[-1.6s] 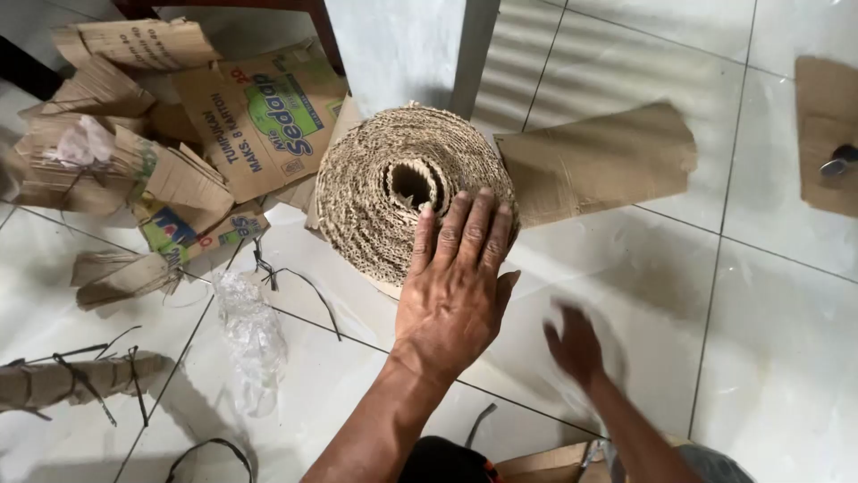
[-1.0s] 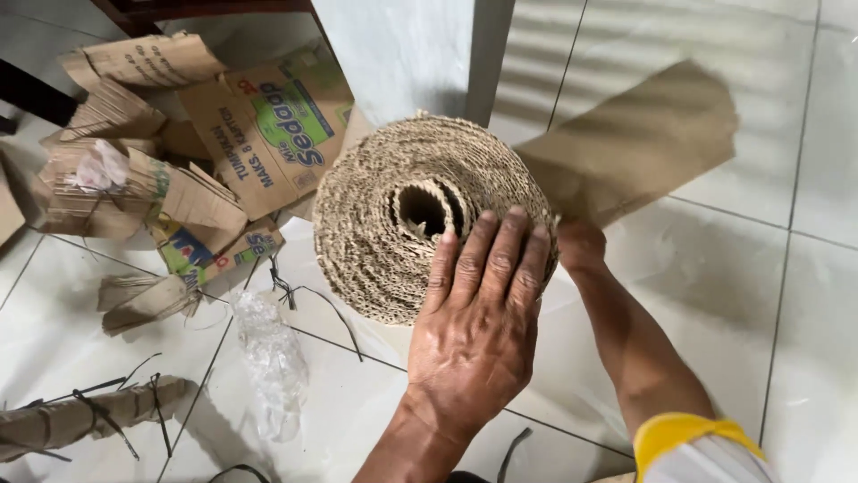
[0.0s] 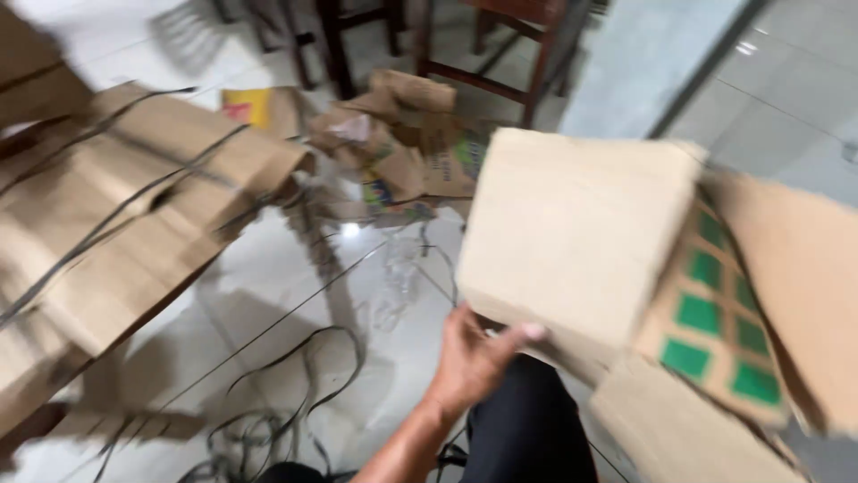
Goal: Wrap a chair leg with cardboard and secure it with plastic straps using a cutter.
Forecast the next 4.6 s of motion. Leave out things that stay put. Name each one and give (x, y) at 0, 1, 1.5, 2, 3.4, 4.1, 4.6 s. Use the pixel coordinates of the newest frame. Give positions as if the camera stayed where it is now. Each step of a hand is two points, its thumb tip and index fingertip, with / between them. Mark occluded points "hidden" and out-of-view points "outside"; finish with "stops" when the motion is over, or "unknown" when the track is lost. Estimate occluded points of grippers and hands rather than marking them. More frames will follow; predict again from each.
large creased cardboard sheet with green print: (643, 295) (338, 469) (304, 459) stops
folded plain cardboard strip: (511, 194) (511, 194) (511, 194) (507, 197) (370, 387) stops
Mie Sedaap printed cardboard piece: (449, 158) (449, 158) (449, 158) (449, 158) (430, 163) (454, 139) (399, 293)
left hand: (547, 330)/(524, 293) (225, 428)/(155, 428) (203, 226)/(170, 211) unknown
right hand: (795, 188)/(720, 161) (319, 423)/(298, 411) (427, 262)/(424, 258) (491, 228)/(496, 230) (449, 190)/(449, 191) (432, 222)/(416, 213) (448, 297)/(459, 271)

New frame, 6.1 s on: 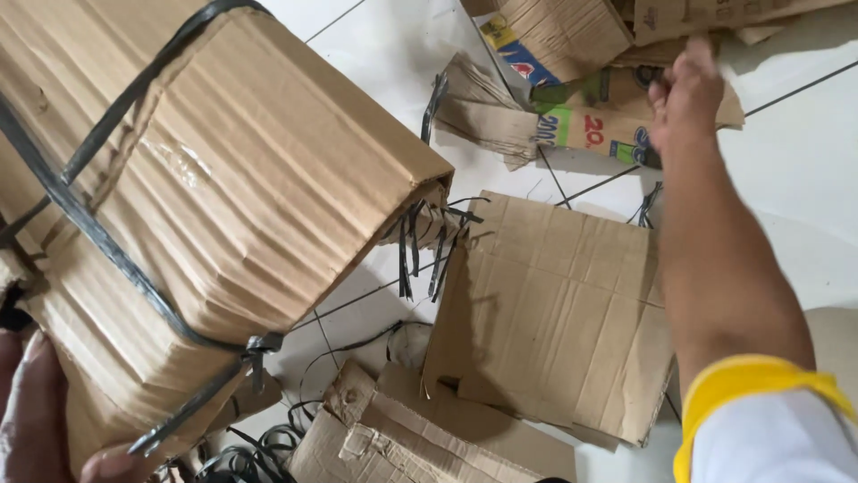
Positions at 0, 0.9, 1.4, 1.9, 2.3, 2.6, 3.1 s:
cardboard piece with Sweet Corn checkbox print: (731, 16) (731, 16) (732, 157) outside outside outside outside
right hand: (686, 61)/(691, 59) (672, 203)/(690, 190) (667, 181)/(657, 188) outside outside outside outside

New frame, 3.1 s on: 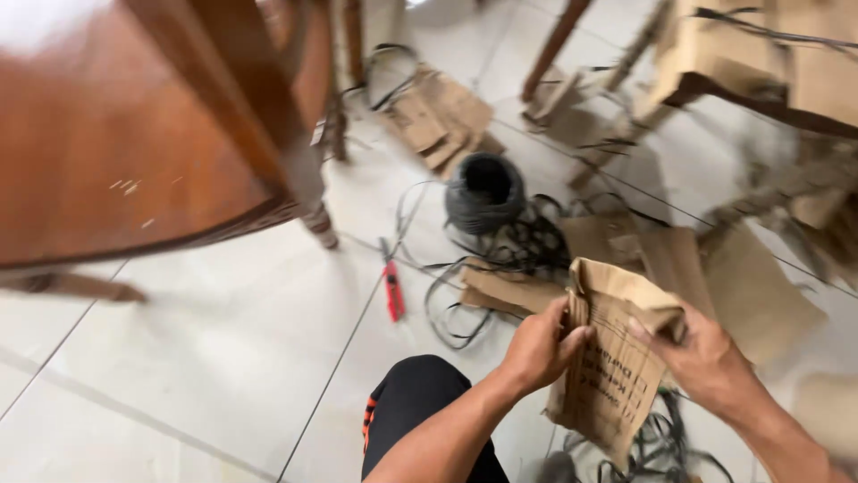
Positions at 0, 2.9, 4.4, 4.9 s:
cardboard piece with Sweet Corn checkbox print: (614, 360) (388, 377) (365, 341) (369, 339)
left hand: (588, 332)/(575, 312) (115, 477)/(99, 475) (306, 261)/(338, 268) (346, 286)/(348, 274)
right hand: (631, 328)/(640, 326) (441, 292)/(444, 303) (396, 308)/(385, 287) (405, 282)/(396, 287)

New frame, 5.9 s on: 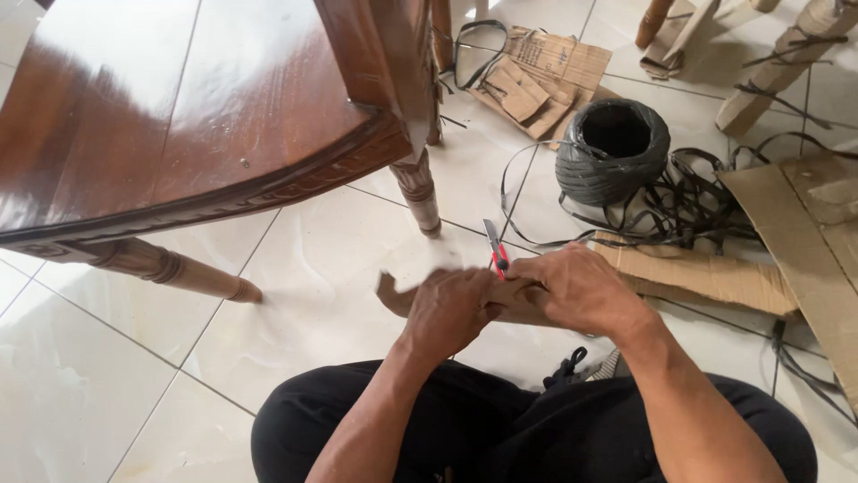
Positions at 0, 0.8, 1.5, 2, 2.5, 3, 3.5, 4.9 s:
cardboard piece with Sweet Corn checkbox print: (489, 298) (434, 204) (419, 195) (424, 210) (428, 214) (417, 218) (418, 219) (432, 236)
left hand: (505, 311)/(488, 282) (412, 227)/(383, 220) (436, 206)/(422, 191) (440, 221)/(425, 204) (438, 223)/(433, 207) (443, 226)/(431, 204) (377, 189)/(394, 196) (374, 186)/(401, 182)
right hand: (520, 292)/(509, 284) (476, 199)/(478, 191) (443, 199)/(432, 179) (450, 267)/(472, 228) (458, 237)/(457, 213) (425, 240)/(422, 207) (414, 247)/(412, 214) (518, 298)/(520, 285)

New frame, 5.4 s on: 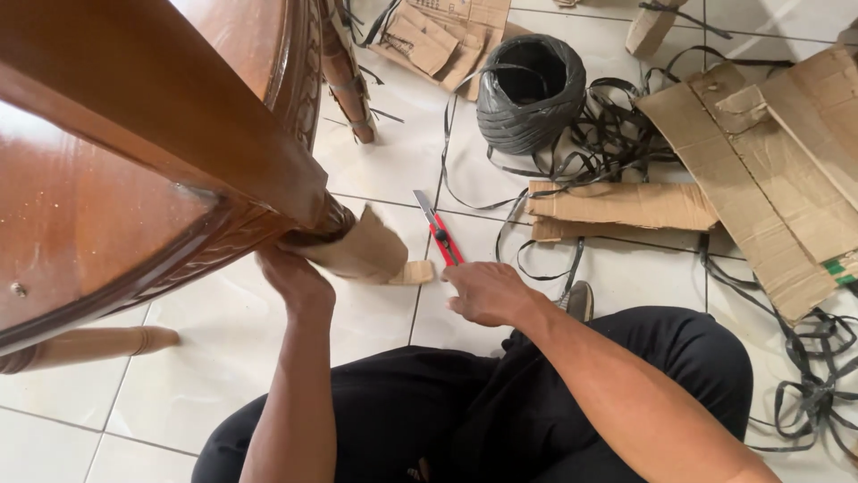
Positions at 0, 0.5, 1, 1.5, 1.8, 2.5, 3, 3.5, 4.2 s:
cardboard piece with Sweet Corn checkbox print: (359, 251) (388, 335) (400, 371) (438, 328) stops
black plastic strap trailing from a roll: (446, 181) (446, 181) (446, 186) (392, 213) (371, 243) (436, 290) (402, 212) stops
left hand: (246, 226)/(275, 210) (276, 243)/(329, 270) (387, 287)/(401, 294) (423, 270)/(412, 234) (385, 241)/(405, 241) (414, 267)/(411, 278) (446, 302)/(438, 282) (461, 343)/(454, 320) (459, 348)/(462, 326)
right hand: (453, 305)/(450, 285) (476, 278)/(470, 271) (477, 241)/(471, 225) (396, 246)/(388, 246) (426, 292)/(417, 270) (529, 233)/(530, 238) (510, 246)/(519, 227) (550, 376)/(554, 352) (553, 366)/(557, 351)

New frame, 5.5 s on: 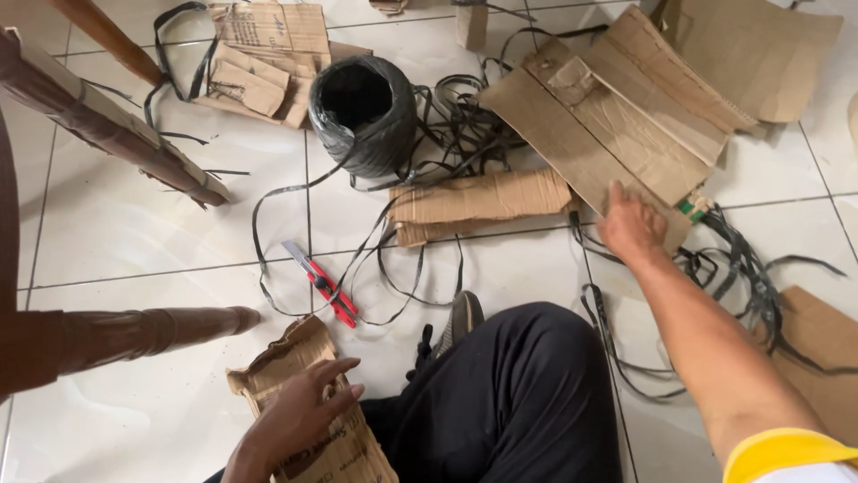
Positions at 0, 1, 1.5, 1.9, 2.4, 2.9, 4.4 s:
large creased cardboard sheet with green print: (603, 141) (658, 140) stops
tangled bunch of black plastic straps: (704, 288) (704, 288) (608, 271) (596, 283) (490, 188) (459, 233) (459, 233)
left hand: (361, 388)/(359, 362) (360, 379)/(354, 355) (355, 387)/(350, 357) (356, 384)/(353, 356) (356, 383)/(349, 354) (339, 344)/(343, 314) (334, 377)/(322, 373)
right hand: (606, 216)/(617, 193) (612, 237)/(624, 203) (490, 239)/(487, 230) (674, 251)/(757, 269) (493, 239)/(470, 222) (421, 302)/(401, 306) (400, 278)/(397, 252)

